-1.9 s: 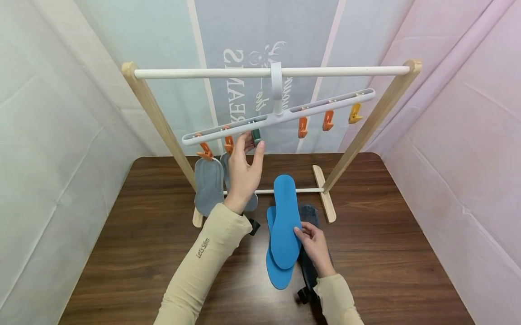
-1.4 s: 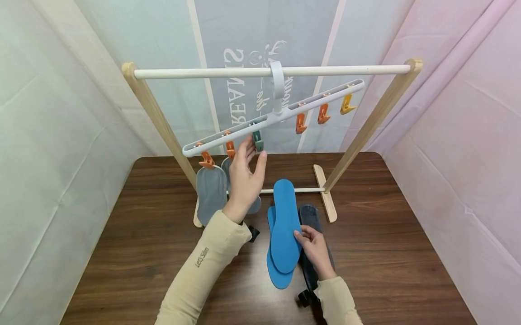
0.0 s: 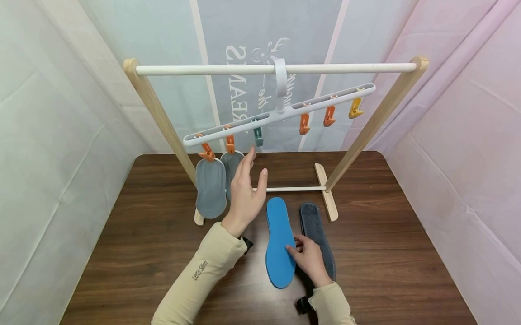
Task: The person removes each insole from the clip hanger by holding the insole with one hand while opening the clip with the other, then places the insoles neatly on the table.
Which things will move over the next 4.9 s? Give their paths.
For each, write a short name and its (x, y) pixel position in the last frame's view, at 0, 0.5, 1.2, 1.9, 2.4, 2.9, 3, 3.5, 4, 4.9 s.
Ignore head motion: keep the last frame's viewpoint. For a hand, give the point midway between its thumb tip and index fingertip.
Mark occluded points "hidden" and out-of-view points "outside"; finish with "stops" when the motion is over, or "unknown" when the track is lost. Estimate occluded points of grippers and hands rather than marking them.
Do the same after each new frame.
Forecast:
light gray insole: (231, 174) (231, 174) (231, 174) (231, 174) (231, 174) (236, 164) (235, 164) (234, 169) (236, 178) (244, 188)
left hand: (263, 158) (260, 159) (249, 159) (243, 158) (238, 160) (236, 161) (235, 161) (233, 156) (228, 149) (237, 143)
right hand: (294, 244) (293, 245) (277, 220) (262, 200) (251, 188) (246, 176) (245, 176) (242, 178) (245, 187) (245, 195)

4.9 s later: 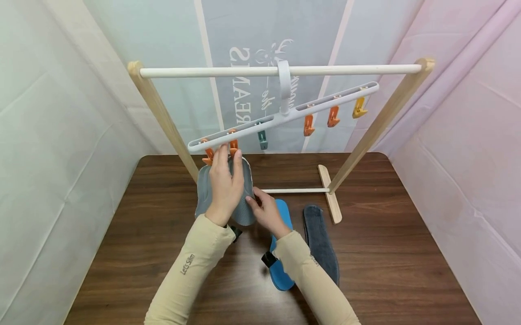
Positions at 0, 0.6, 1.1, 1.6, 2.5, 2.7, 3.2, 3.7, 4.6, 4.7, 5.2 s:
light gray insole: (246, 190) (246, 193) (245, 194) (245, 199) (248, 206) (248, 208) (248, 214) (247, 222) (246, 235) (245, 237) (244, 242)
left hand: (240, 144) (241, 144) (241, 142) (240, 140) (239, 140) (238, 139) (236, 139) (243, 149) (239, 163) (238, 163) (234, 164)
right hand: (248, 196) (248, 198) (249, 199) (251, 205) (255, 214) (255, 214) (255, 220) (254, 226) (253, 238) stops

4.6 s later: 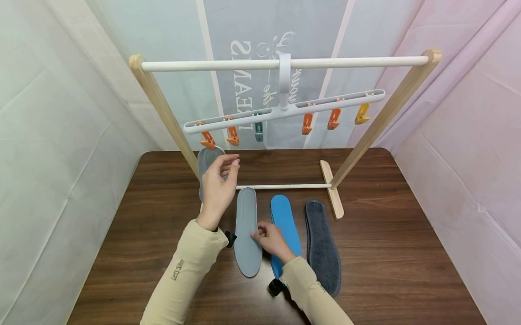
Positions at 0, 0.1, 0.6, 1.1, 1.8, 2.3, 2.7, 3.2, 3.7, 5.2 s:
left hand: (240, 159) (239, 159) (236, 160) (235, 161) (233, 162) (232, 162) (228, 161) (223, 158) (218, 158) (199, 155)
right hand: (255, 234) (255, 235) (255, 238) (256, 238) (253, 240) (255, 240) (254, 237) (250, 224) (242, 205) (224, 189)

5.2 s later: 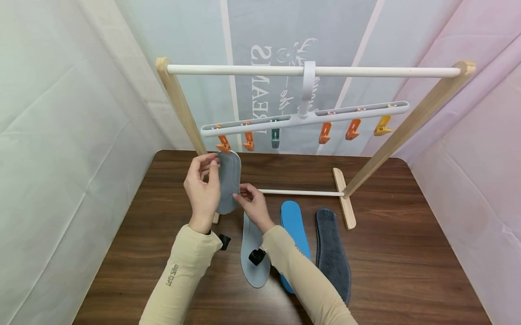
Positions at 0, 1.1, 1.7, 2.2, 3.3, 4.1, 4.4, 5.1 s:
light gray insole: (227, 182) (233, 187) (235, 190) (235, 192) (242, 206) (252, 210) (254, 215) (257, 224)
left hand: (217, 158) (225, 140) (226, 137) (225, 135) (224, 140) (222, 138) (222, 141) (224, 153)
right hand: (237, 192) (237, 198) (237, 201) (238, 204) (250, 213) (261, 219) (262, 223) (265, 232)

